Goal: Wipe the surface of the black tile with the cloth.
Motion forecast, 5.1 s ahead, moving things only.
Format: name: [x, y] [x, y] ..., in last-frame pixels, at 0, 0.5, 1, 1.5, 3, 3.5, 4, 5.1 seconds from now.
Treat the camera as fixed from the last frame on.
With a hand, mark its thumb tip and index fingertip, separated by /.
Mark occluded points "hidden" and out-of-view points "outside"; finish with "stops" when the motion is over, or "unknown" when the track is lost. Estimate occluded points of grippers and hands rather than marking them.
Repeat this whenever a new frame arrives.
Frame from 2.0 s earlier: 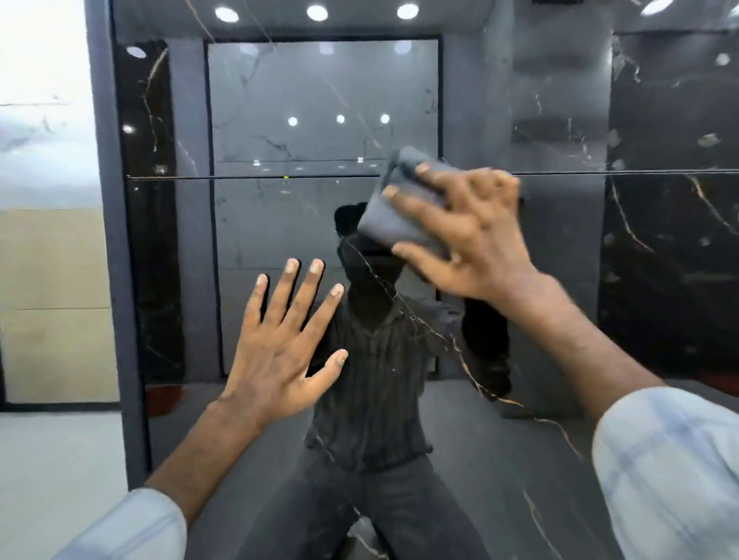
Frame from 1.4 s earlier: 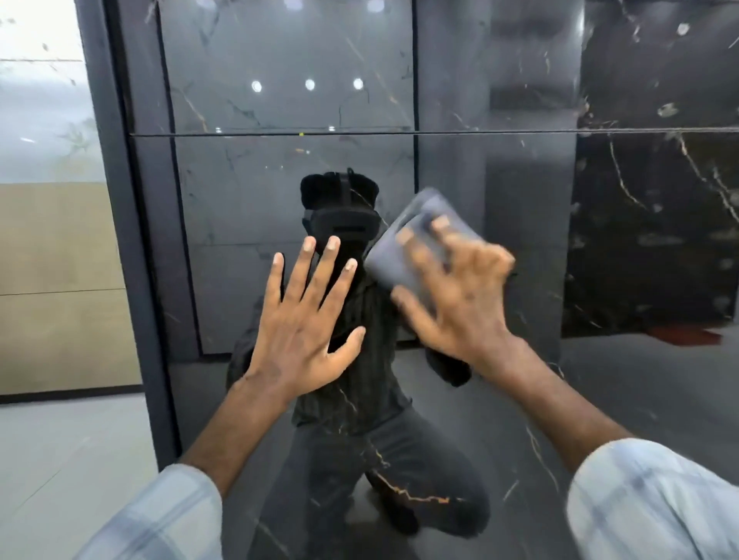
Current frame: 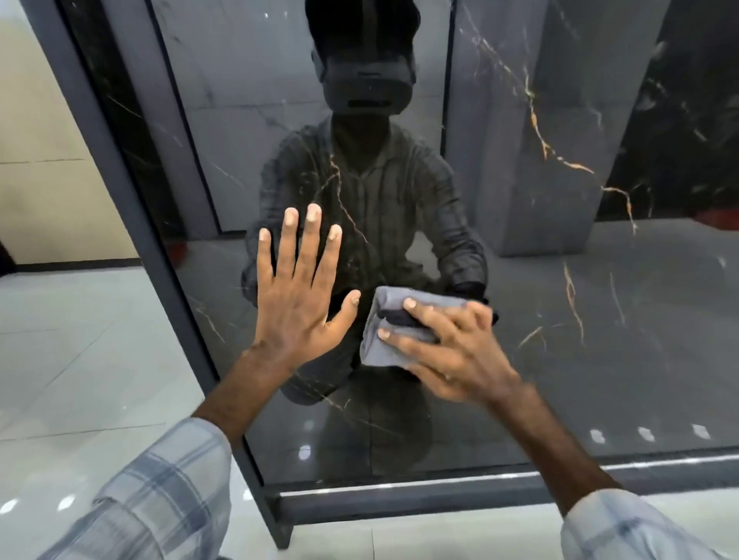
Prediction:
folded gray cloth: [410, 328] [421, 348] [393, 419] [513, 436] [423, 356] [497, 373] [569, 390] [563, 445]
left hand: [352, 281]/[328, 221] [354, 316]/[327, 263] [355, 343]/[324, 298] [352, 341]/[319, 300] [351, 345]/[325, 304] unknown
right hand: [411, 336]/[398, 304] [421, 371]/[406, 347] [407, 434]/[403, 403] [515, 440]/[527, 455] [422, 388]/[442, 355] unknown

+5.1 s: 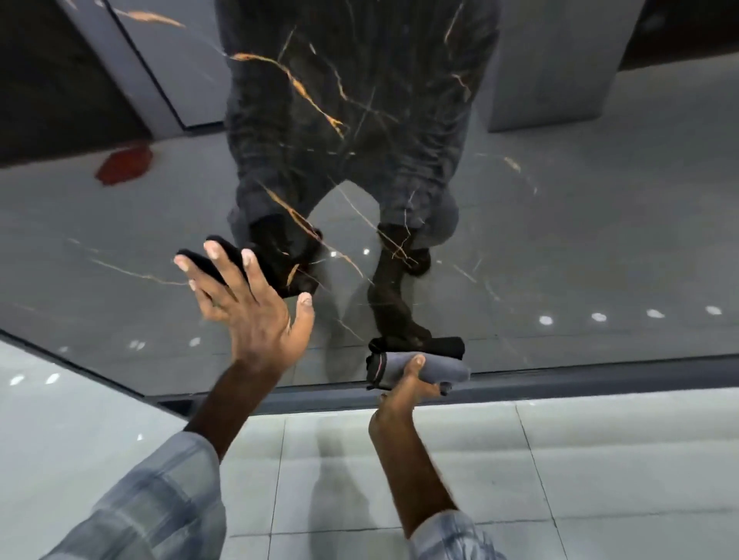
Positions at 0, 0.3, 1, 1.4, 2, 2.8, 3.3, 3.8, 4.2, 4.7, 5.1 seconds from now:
folded gray cloth: [406, 365] [415, 371] [403, 296] [356, 238] [256, 69] outside outside hidden hidden hidden hidden
left hand: [301, 283]/[233, 235] [307, 293]/[247, 256] [215, 285]/[178, 239] [187, 271]/[145, 226] [171, 278]/[122, 224] [78, 198]/outside outside outside outside unknown

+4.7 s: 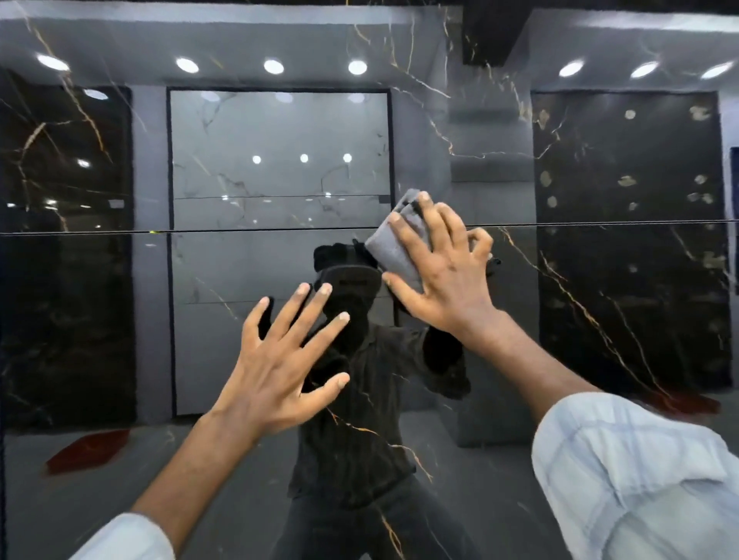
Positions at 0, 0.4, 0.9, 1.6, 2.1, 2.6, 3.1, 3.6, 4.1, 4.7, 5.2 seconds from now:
folded gray cloth: [404, 237] [420, 250] [467, 238] [437, 346] [491, 383] [435, 465] outside outside outside outside outside
left hand: [338, 370]/[333, 309] [350, 378]/[331, 307] [351, 372]/[330, 301] [354, 372]/[336, 307] [376, 490]/[375, 427] [380, 490]/[375, 428] [383, 504]/[378, 443] outside/[398, 556] outside/[394, 558] outside outside
right hand: [389, 282]/[389, 226] [418, 280]/[421, 226] [446, 263]/[473, 217] [437, 365]/[431, 318] [468, 405]/[492, 360] [432, 507]/[427, 459] outside outside outside outside outside

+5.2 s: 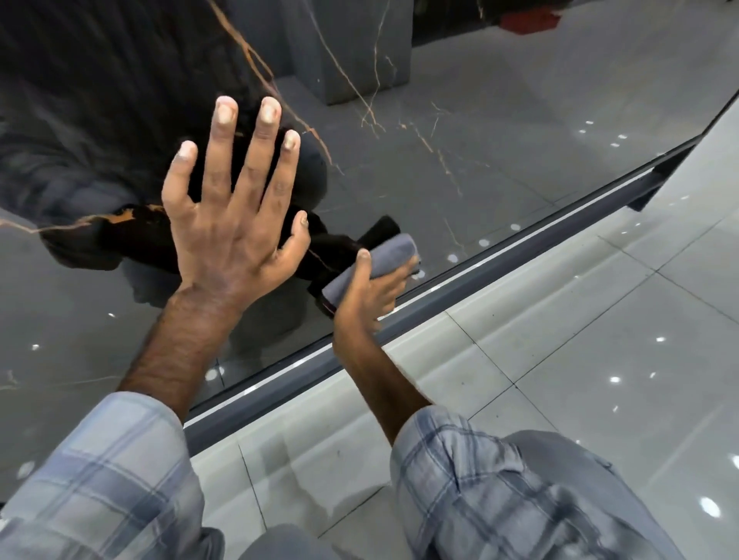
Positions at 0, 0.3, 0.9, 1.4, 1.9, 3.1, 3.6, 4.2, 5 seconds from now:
folded gray cloth: [369, 269] [400, 272] [506, 147] [497, 132] [481, 158] [524, 125] [547, 29] [487, 10] outside
left hand: [287, 201]/[268, 123] [287, 210]/[270, 139] [438, 190]/[433, 132] [438, 185]/[436, 123] [432, 185]/[445, 122] [411, 125]/[389, 43] [401, 118]/[387, 30] outside outside
right hand: [365, 254]/[408, 265] [417, 248]/[405, 268] [473, 156]/[534, 118] [475, 162]/[507, 104] [479, 191]/[482, 139] [485, 162]/[549, 96] [495, 114]/[514, 3] [520, 29]/outside outside

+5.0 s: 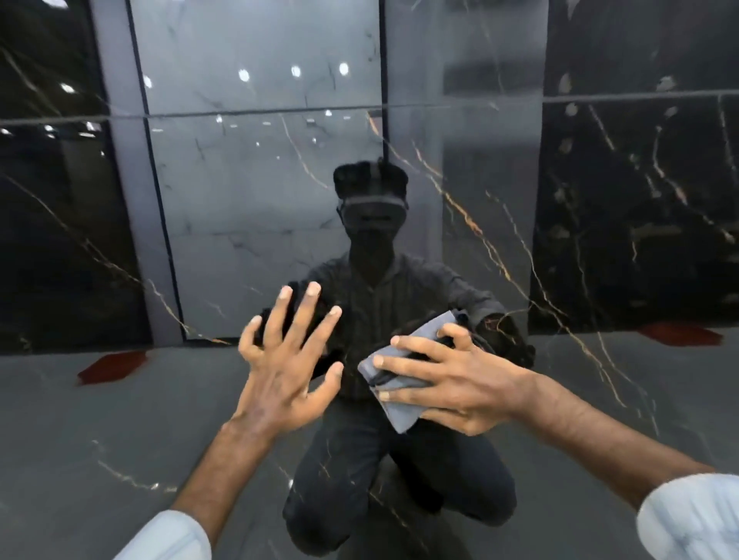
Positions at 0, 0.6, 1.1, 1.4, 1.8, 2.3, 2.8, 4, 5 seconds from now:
folded gray cloth: [410, 372] [425, 165] [325, 180] [465, 95] [487, 129] [487, 214] [488, 300] [552, 489] [583, 516]
left hand: [329, 349]/[322, 293] [312, 285]/[291, 229] [313, 285]/[292, 231] [377, 241]/[361, 173] [406, 270]/[399, 201] [408, 266]/[399, 197] [430, 323]/[428, 258] [456, 509]/[466, 456] [459, 513]/[467, 466]
right hand: [420, 388]/[385, 364] [398, 208]/[397, 155] [322, 217]/[289, 175] [441, 147]/[451, 84] [466, 188]/[461, 132] [479, 242]/[461, 196] [485, 314]/[473, 271] [541, 505]/[580, 486] [562, 526]/[605, 520]

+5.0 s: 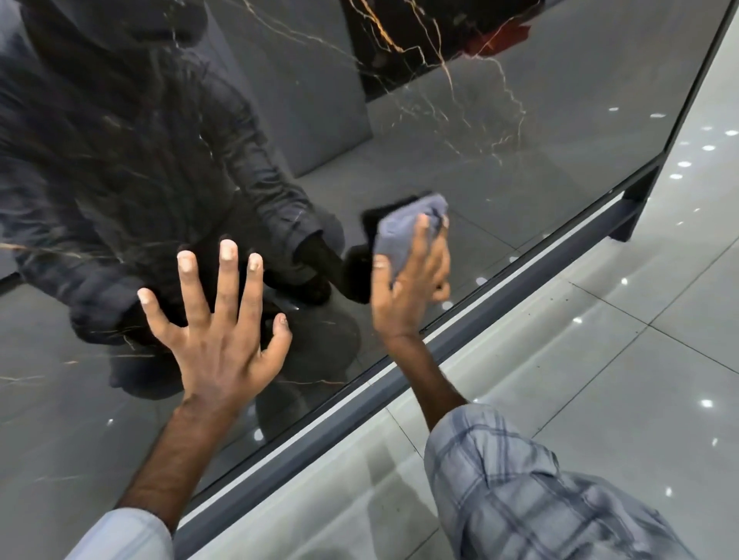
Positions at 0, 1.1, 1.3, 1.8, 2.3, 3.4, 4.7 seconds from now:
folded gray cloth: [406, 234] [370, 368] [372, 358] [417, 255] [498, 239] [496, 188] outside
left hand: [273, 307]/[244, 252] [265, 316]/[246, 265] [257, 326]/[245, 279] [305, 319]/[285, 276] [393, 208]/[372, 148] [396, 211]/[377, 153] [247, 102]/outside
right hand: [389, 255]/[428, 226] [364, 342]/[405, 346] [370, 325]/[387, 327] [394, 252]/[444, 223] [515, 213]/[535, 230] [473, 207]/[509, 177] [399, 59]/outside

